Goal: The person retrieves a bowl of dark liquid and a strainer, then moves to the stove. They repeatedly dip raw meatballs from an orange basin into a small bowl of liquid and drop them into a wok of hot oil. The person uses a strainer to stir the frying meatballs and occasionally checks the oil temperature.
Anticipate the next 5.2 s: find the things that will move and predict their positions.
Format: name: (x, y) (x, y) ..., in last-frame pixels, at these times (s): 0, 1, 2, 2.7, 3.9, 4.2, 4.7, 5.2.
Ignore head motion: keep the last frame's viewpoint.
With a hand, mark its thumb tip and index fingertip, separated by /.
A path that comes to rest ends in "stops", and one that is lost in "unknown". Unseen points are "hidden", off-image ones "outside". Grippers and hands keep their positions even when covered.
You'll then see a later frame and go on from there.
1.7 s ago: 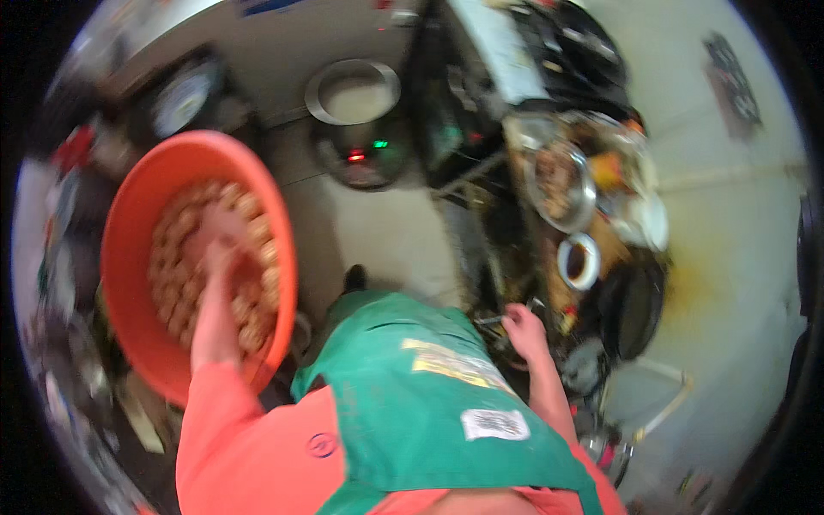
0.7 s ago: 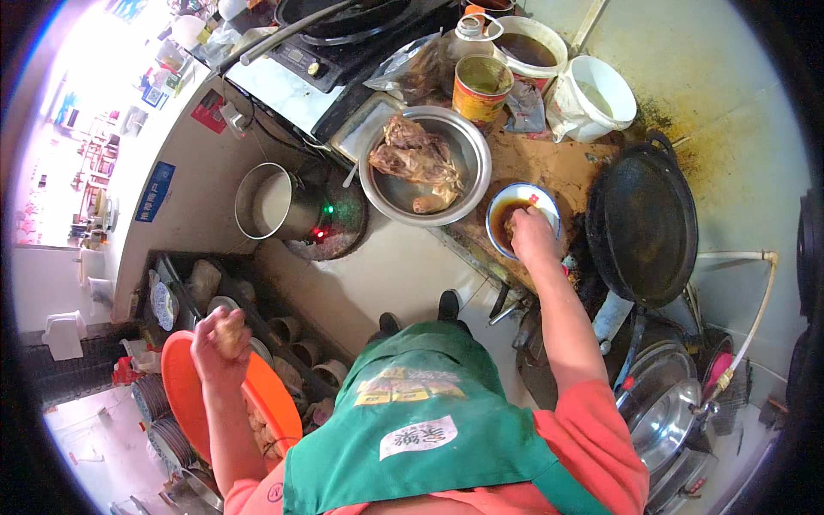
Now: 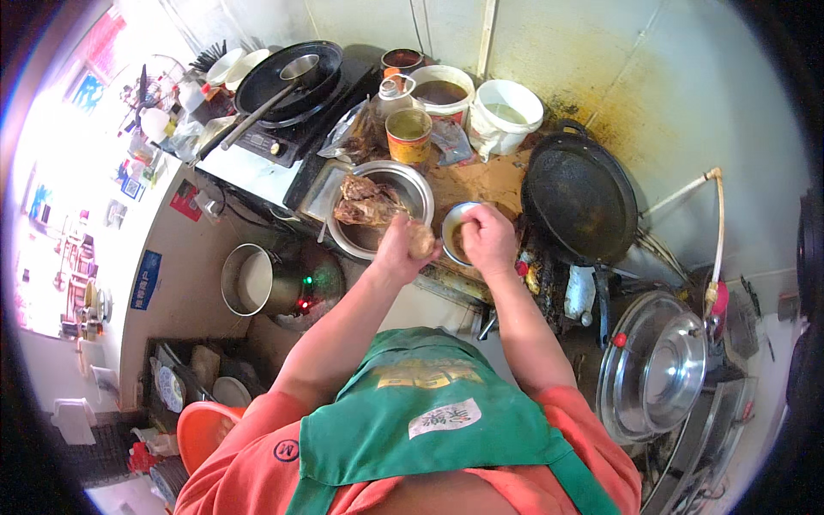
round meatball: (420, 239) (485, 200) (467, 205) hidden (459, 238) (456, 236) (445, 239) (508, 255)
left hand: (409, 217)/(424, 222) (468, 171)/(484, 157) (444, 164)/(476, 164) (467, 176)/(469, 153) (433, 197)/(457, 189) (410, 195)/(451, 182) (414, 206)/(459, 195) (318, 232)/(384, 230)
right hand: (467, 220)/(466, 218) (511, 188)/(490, 175) (497, 188)/(475, 186) (532, 183)/(513, 197) (521, 205)/(491, 228) (504, 206)/(479, 197) (503, 215)/(464, 201) (524, 230)/(504, 233)

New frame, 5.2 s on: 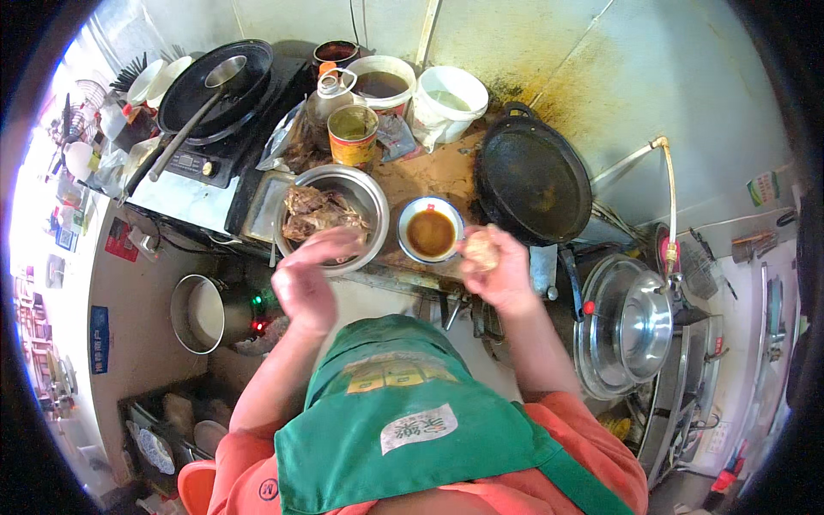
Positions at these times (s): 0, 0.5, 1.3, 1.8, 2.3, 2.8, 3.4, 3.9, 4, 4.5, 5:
round meatball: (480, 251) (540, 200) hidden hidden hidden hidden (540, 206) stops
round meatball: hidden hidden (241, 483) (241, 483) (251, 477) (247, 492) (150, 464) (253, 304) (299, 275) (423, 208) (431, 198)
left hand: (285, 269)/(354, 250) (232, 313)/(282, 292) (233, 509)/(236, 508) (271, 474)/(264, 476) (267, 449)/(263, 465) (254, 477)/(258, 474) (141, 469)/(140, 459) (221, 282)/(233, 277) (270, 250)/(285, 243) (404, 176)/(425, 172) (403, 168)/(427, 156)
right hand: (492, 223)/(471, 229) (541, 211)/(545, 193) (393, 314)/(394, 312) (336, 347)/(336, 340) (360, 350)/(360, 341) (391, 302)/(390, 295) (424, 235)/(425, 215) (424, 225)/(424, 223) (427, 218)/(426, 215) (426, 186)/(425, 178) (457, 176)/(441, 157)

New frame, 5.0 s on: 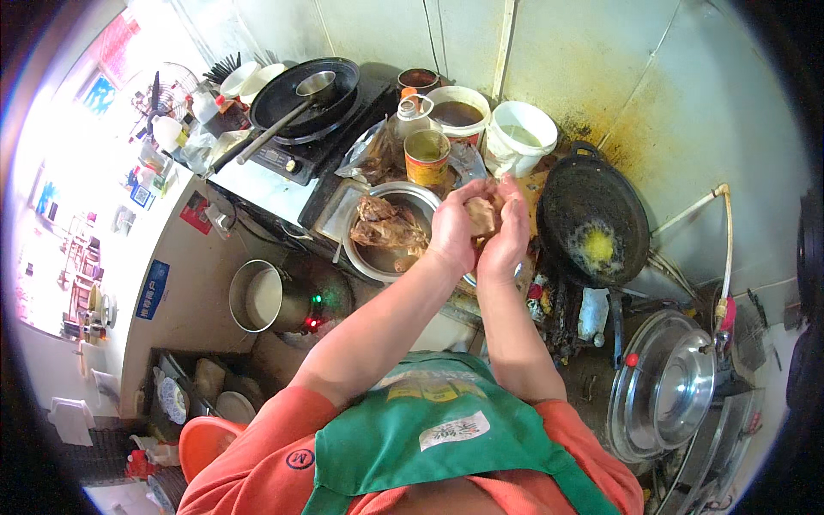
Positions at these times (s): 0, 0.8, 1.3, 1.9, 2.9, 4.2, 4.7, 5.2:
round meatball: (480, 216) (470, 237) (467, 240) (462, 238) (473, 244) (573, 218) hidden hidden
left hand: (464, 190)/(488, 182) (444, 200)/(461, 191) (443, 201)/(472, 193) (441, 215)/(471, 201) (432, 212)/(475, 210) (360, 296)/(396, 263) (196, 477)/(193, 472) (272, 462)/(262, 456)
right hand: (511, 202)/(499, 184) (486, 211)/(471, 216) (510, 213)/(481, 203) (517, 213)/(482, 211) (529, 221)/(497, 209) (577, 227)/(578, 215) (465, 286)/(465, 279) (330, 328)/(339, 327)

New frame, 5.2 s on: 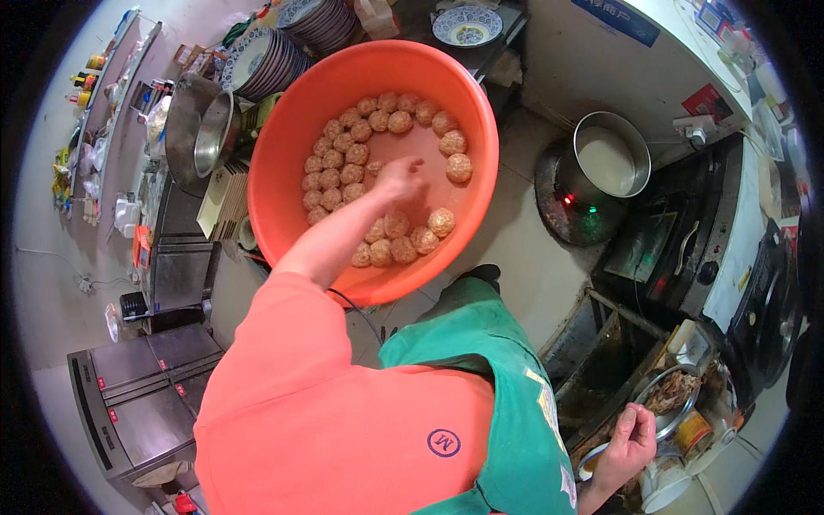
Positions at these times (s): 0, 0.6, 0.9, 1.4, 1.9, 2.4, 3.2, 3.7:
round meatball: (458, 167) (450, 181) (437, 139) (415, 70) (610, 115) (655, 403) (641, 494) (634, 505)
left hand: (416, 178)/(420, 160) (445, 193)/(451, 171) (444, 192)/(453, 173) (406, 52)/(420, 57) (613, 91)/(629, 103) (673, 391)/(669, 404) (650, 491)/(638, 504) (654, 493)/(643, 507)
right hand: (629, 412)/(625, 414) (585, 425)/(588, 422) (565, 430)/(569, 428) (598, 450)/(606, 454) (598, 445)/(601, 444) (619, 464)/(620, 463) (631, 506)/(640, 497) outside/(639, 513)

